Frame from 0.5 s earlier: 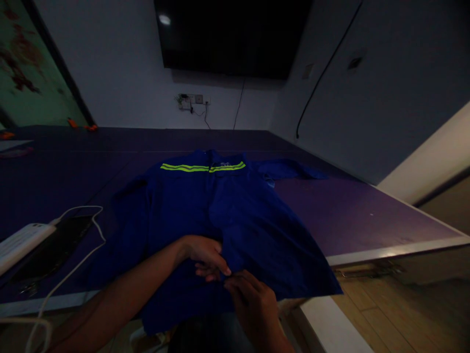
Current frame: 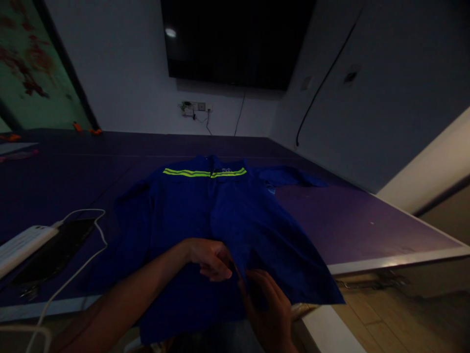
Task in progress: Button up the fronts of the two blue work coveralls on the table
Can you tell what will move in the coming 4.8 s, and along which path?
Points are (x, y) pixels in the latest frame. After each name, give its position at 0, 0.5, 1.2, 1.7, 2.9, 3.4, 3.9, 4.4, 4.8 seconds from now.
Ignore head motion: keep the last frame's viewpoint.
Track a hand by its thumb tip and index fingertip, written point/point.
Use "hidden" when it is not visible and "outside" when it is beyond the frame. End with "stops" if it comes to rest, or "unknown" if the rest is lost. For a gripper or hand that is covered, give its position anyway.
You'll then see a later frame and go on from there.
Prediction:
blue work coverall with reflective stripes: (216, 222) (216, 221) (216, 221) (214, 215) (213, 205) (211, 204) stops
left hand: (231, 278)/(220, 283) (230, 241)/(236, 247) (206, 200)/(205, 209) (201, 195)/(201, 197) (208, 183)/(211, 180) (206, 183)/(210, 182) (205, 182)/(211, 181) (205, 179)/(210, 177) (205, 179)/(209, 176)
right hand: (244, 288)/(245, 277) (292, 262)/(297, 279) (260, 303)/(259, 291) (217, 184)/(216, 192) (214, 179)/(213, 180) (213, 180)/(211, 180) (212, 180)/(210, 183) (212, 177)/(211, 179) (212, 176)/(212, 179)

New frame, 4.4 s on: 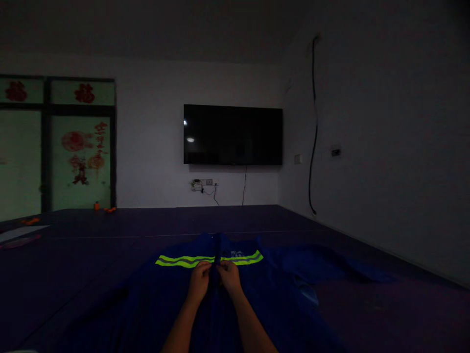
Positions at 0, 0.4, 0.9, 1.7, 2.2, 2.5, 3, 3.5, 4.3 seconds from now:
blue work coverall with reflective stripes: (216, 312) (215, 313) (215, 316) (216, 318) (215, 314) (216, 315) (216, 320) stops

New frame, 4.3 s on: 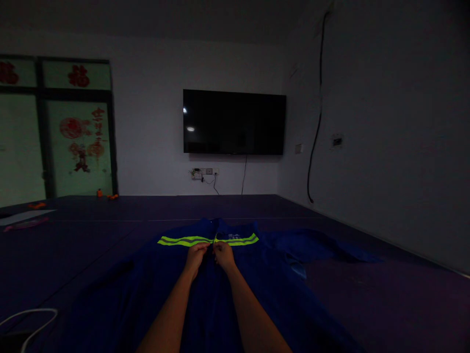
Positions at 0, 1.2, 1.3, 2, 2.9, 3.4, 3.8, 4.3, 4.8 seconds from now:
left hand: (207, 249)/(210, 245) (208, 248)/(210, 243) (208, 247)/(210, 243) (211, 251)/(215, 247) (207, 254)/(215, 250) (206, 255)/(214, 250) (205, 255)/(215, 251) (205, 254)/(213, 253) (205, 255)/(209, 258)

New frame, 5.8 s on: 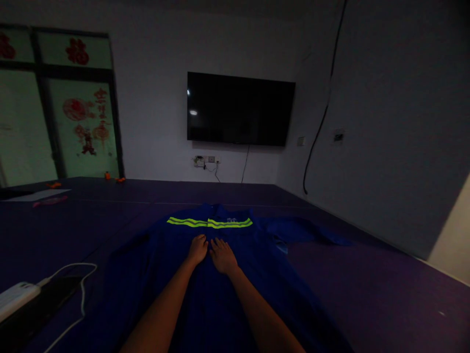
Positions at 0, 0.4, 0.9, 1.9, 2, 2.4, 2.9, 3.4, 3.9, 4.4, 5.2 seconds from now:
left hand: (206, 242)/(208, 239) (202, 256)/(207, 248) (204, 258)/(209, 253) (205, 257)/(213, 258) (205, 257)/(214, 257) (204, 255)/(213, 252) (204, 256)/(214, 252) (204, 249)/(211, 243) stops
right hand: (210, 252)/(211, 241) (211, 255)/(212, 245) (208, 251)/(210, 253) (209, 248)/(213, 252) (211, 248)/(213, 252) (216, 247)/(212, 247) stops

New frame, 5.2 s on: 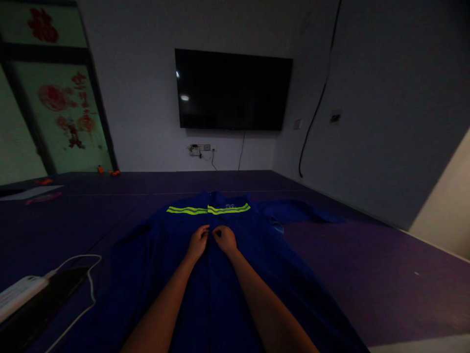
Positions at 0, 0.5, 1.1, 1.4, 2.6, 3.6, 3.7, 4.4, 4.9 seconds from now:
left hand: (206, 234)/(210, 226) (206, 233)/(210, 227) (206, 235)/(212, 236) stops

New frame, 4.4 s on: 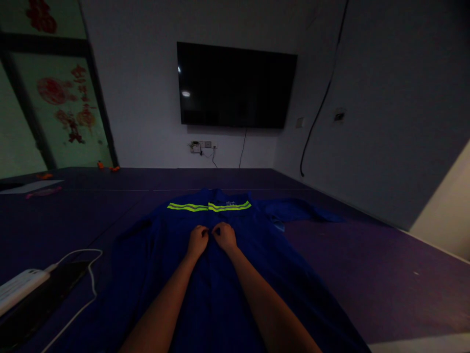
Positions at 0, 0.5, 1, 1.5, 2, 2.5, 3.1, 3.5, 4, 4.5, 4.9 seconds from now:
left hand: (205, 233)/(211, 232) (206, 233)/(212, 234) (206, 232)/(211, 235) (207, 234)/(212, 238) (209, 239)/(211, 242) (208, 238)/(214, 235) (209, 236)/(213, 236) (209, 237)/(211, 237) stops

